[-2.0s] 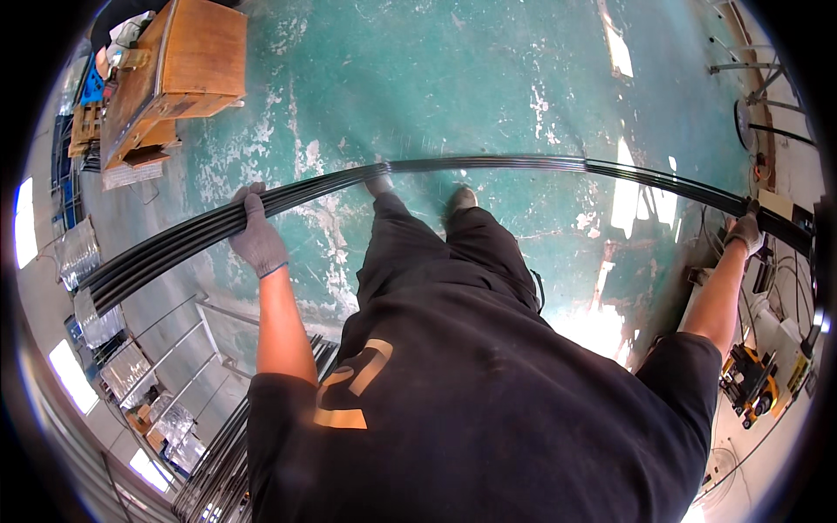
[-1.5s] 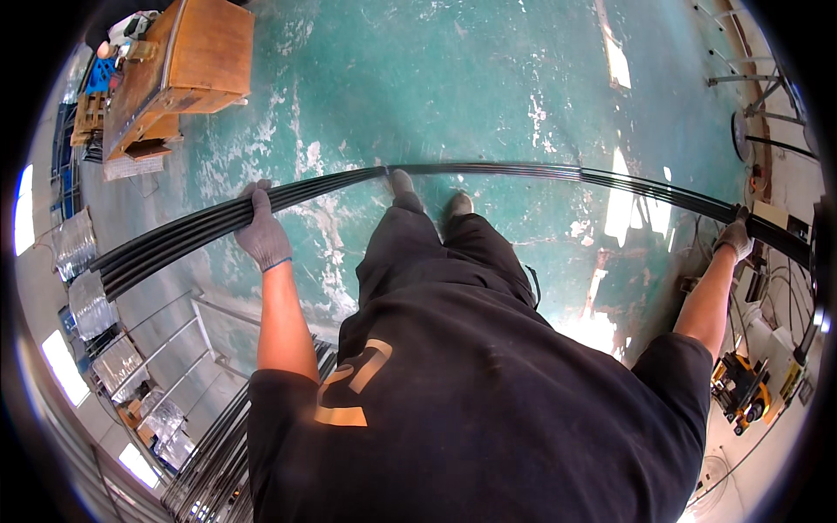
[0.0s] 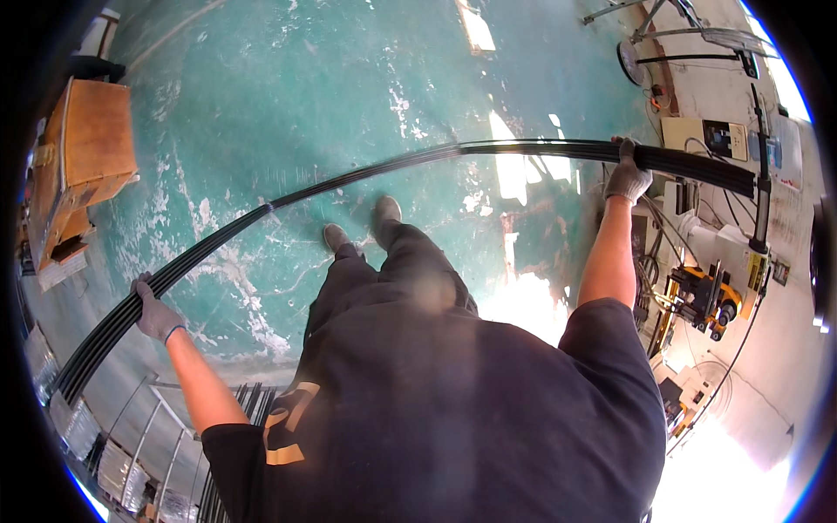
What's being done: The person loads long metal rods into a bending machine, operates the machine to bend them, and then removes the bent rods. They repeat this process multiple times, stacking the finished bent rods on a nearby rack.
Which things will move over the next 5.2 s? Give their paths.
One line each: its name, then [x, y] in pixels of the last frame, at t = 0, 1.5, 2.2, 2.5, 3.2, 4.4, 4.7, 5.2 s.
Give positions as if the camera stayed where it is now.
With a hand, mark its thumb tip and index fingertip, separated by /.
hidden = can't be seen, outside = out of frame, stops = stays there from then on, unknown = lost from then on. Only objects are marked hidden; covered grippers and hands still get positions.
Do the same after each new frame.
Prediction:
bundle of bent black metal rods: [369, 171] [345, 199] [331, 204] [320, 201] [203, 271] stops
left hand: [139, 283]/[143, 275] [114, 291]/[115, 283] [116, 287]/[116, 282] [119, 287]/[120, 282] [124, 272]/[128, 270] [126, 258]/[129, 255] [127, 259]/[124, 253] [121, 266]/[120, 258]
right hand: [628, 136]/[624, 136] [628, 150]/[625, 150] [628, 153]/[635, 158] [583, 178]/[584, 187] [101, 302]/[91, 294] [100, 302]/[93, 296] [100, 307]/[92, 302] [108, 301]/[98, 291]

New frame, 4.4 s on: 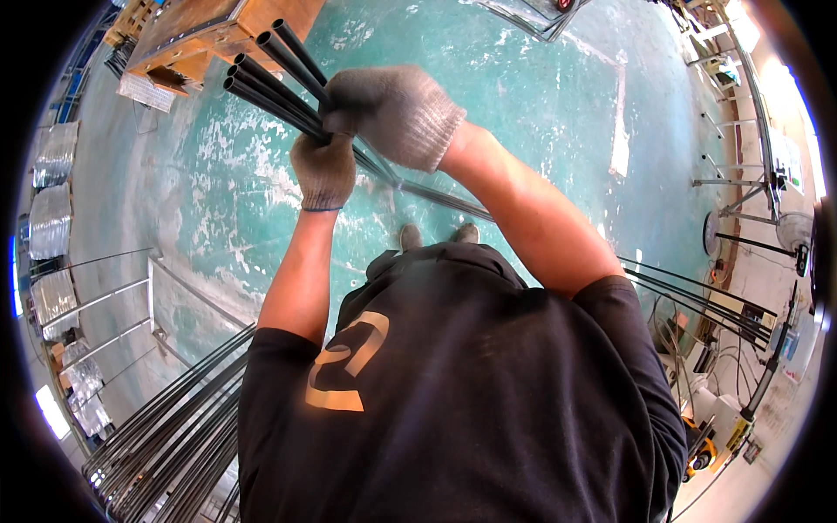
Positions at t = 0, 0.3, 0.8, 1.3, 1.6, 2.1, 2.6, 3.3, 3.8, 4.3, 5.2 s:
bundle of bent black metal rods: [464, 207] [463, 206] [470, 210] [471, 213] [474, 214] [475, 210] [473, 212] [438, 196] [518, 211] [586, 227] [602, 240]
left hand: [346, 122]/[342, 123] [346, 124]/[338, 115] [343, 122]/[339, 115] [350, 128]/[348, 127] [352, 128]/[350, 126] [346, 143]/[346, 139] [344, 133]/[342, 130] [330, 136]/[330, 130] [339, 129]/[340, 126] [321, 115]/[324, 113] [306, 129]/[310, 131]
right hand: [337, 123]/[331, 109] [334, 126]/[325, 111] [340, 134]/[329, 113] [330, 123]/[322, 99] [343, 94]/[332, 83] [391, 38]/[372, 35] [348, 76]/[336, 75] [310, 123]/[305, 93] [569, 253]/[583, 251] [689, 295]/[704, 301] [692, 299]/[698, 291]

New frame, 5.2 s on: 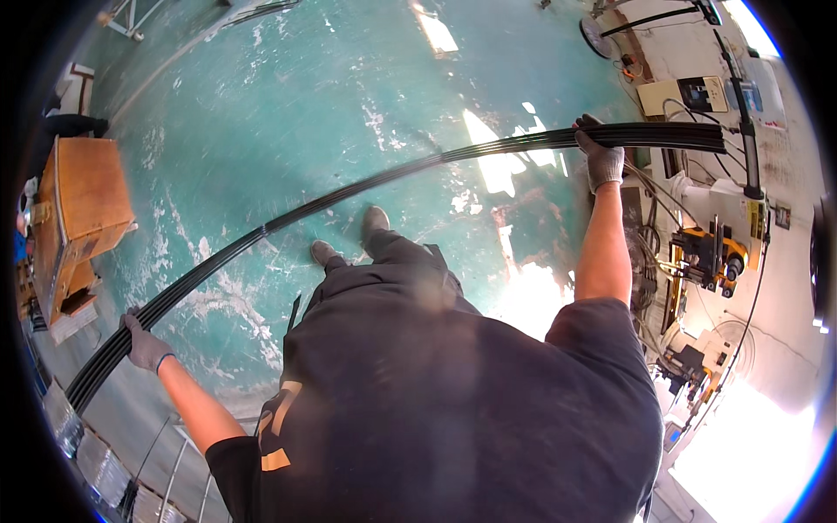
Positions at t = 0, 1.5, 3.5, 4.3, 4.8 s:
bundle of bent black metal rods: [351, 191] [388, 202] [421, 252] [308, 232] [306, 218]
left hand: [126, 315]/[131, 309] [108, 278]/[114, 275] [112, 229]/[110, 225] [107, 315]/[109, 314] [105, 311]/[106, 308]
right hand: [579, 131]/[583, 116] [603, 165]/[605, 164] [629, 206]/[629, 208] [560, 114]/[563, 113] [556, 120]/[560, 117]

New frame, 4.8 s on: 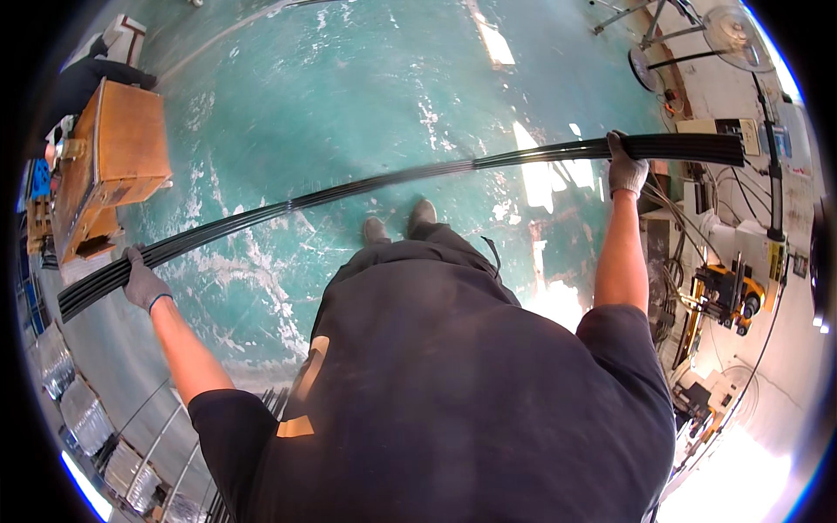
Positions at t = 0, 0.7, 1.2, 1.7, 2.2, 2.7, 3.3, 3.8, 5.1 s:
bundle of bent black metal rods: [382, 180] [341, 193] [337, 194] [355, 181] [370, 171] [373, 172] [350, 180] [352, 166] [409, 187]
left hand: [131, 248]/[133, 246] [137, 245]/[137, 243] [138, 238]/[138, 237] [136, 243]/[143, 239] [132, 248]/[139, 245] [132, 252]/[140, 247] [137, 244]/[138, 241] [133, 241]/[134, 239] [117, 222]/[123, 218]
right hand: [611, 135]/[614, 133] [617, 134]/[624, 137] [616, 132]/[622, 135] [612, 139]/[619, 133] [615, 147]/[622, 136] [610, 138]/[617, 134] [618, 140]/[625, 136] [615, 142]/[621, 140] [644, 107]/[653, 101]

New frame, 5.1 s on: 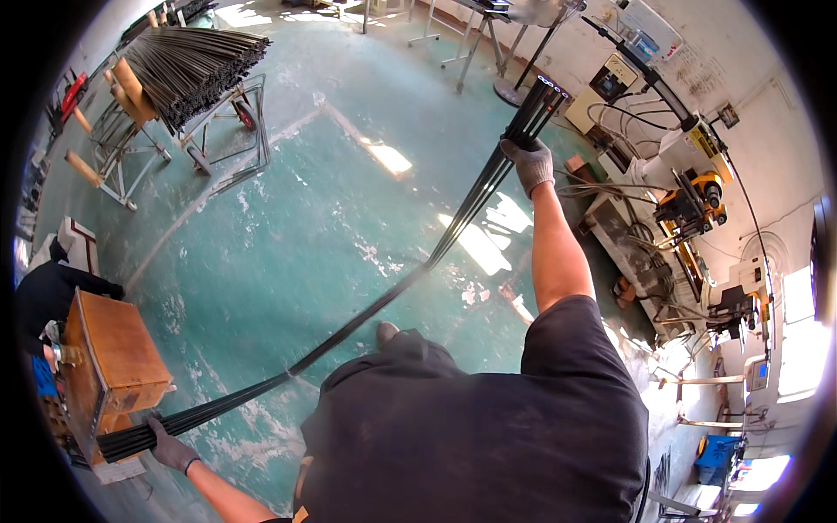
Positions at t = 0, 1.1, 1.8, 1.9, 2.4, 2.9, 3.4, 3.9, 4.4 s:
bundle of bent black metal rods: [364, 318] [365, 309] [353, 315] [350, 316] [342, 317] [346, 313] [353, 311] [351, 308] [345, 316]
single bent black metal rod: hidden hidden [350, 306] [345, 306] [338, 306] [382, 267] [398, 225] [396, 188] [367, 203]
left hand: [147, 417]/[150, 414] [147, 426]/[149, 423] [150, 431]/[150, 428] [150, 435]/[150, 433] [160, 448]/[160, 445] [161, 456]/[163, 453] [159, 446]/[162, 443] [161, 441]/[166, 439] [163, 451]/[167, 448]
right hand: [503, 141]/[508, 131] [546, 96]/[569, 78] [513, 69]/[514, 67] [502, 61]/[504, 60] [476, 37]/[473, 41] [558, 18]/[563, 18] [648, 30]/[655, 39] [643, 63]/[648, 73] [506, 12]/[504, 18]

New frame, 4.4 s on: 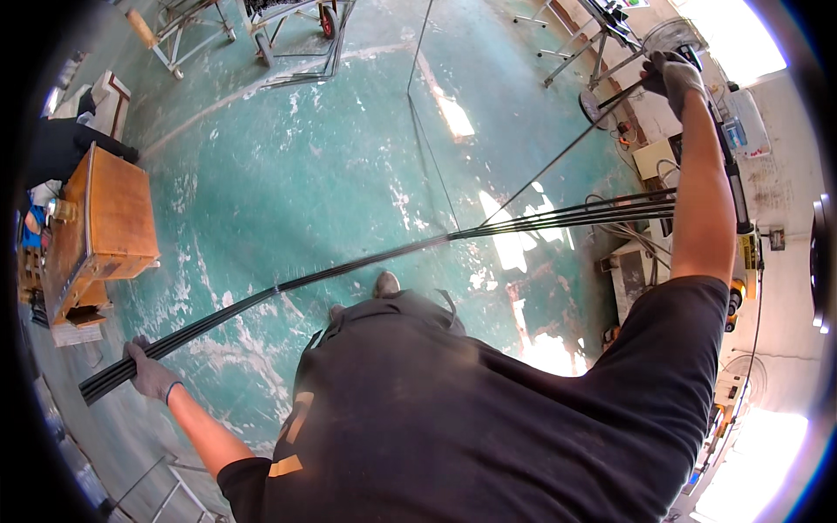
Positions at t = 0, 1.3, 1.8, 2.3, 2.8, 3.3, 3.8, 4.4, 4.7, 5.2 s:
bundle of bent black metal rods: [364, 261] [441, 246] [353, 264] [333, 267] [344, 255] [338, 252] [333, 261] [355, 258] [356, 258] [334, 253]
single bent black metal rod: [433, 160] [282, 201] [285, 220] [290, 217] [281, 189] [284, 201] [296, 250] [334, 244] [337, 248] hidden
left hand: [128, 343]/[133, 340] [140, 353]/[139, 347] [154, 370]/[148, 365] [151, 369]/[147, 359] [155, 384]/[151, 376] [140, 362]/[136, 353] [130, 323]/[129, 316] [123, 315]/[126, 308] stops
right hand: [652, 53]/[647, 56] [125, 328]/[119, 318] [110, 395]/[111, 384] [220, 86]/[222, 55] outside outside [647, 114]/[646, 108] [648, 148]/[659, 146] [658, 166]/[664, 167] [661, 168]/[664, 169]

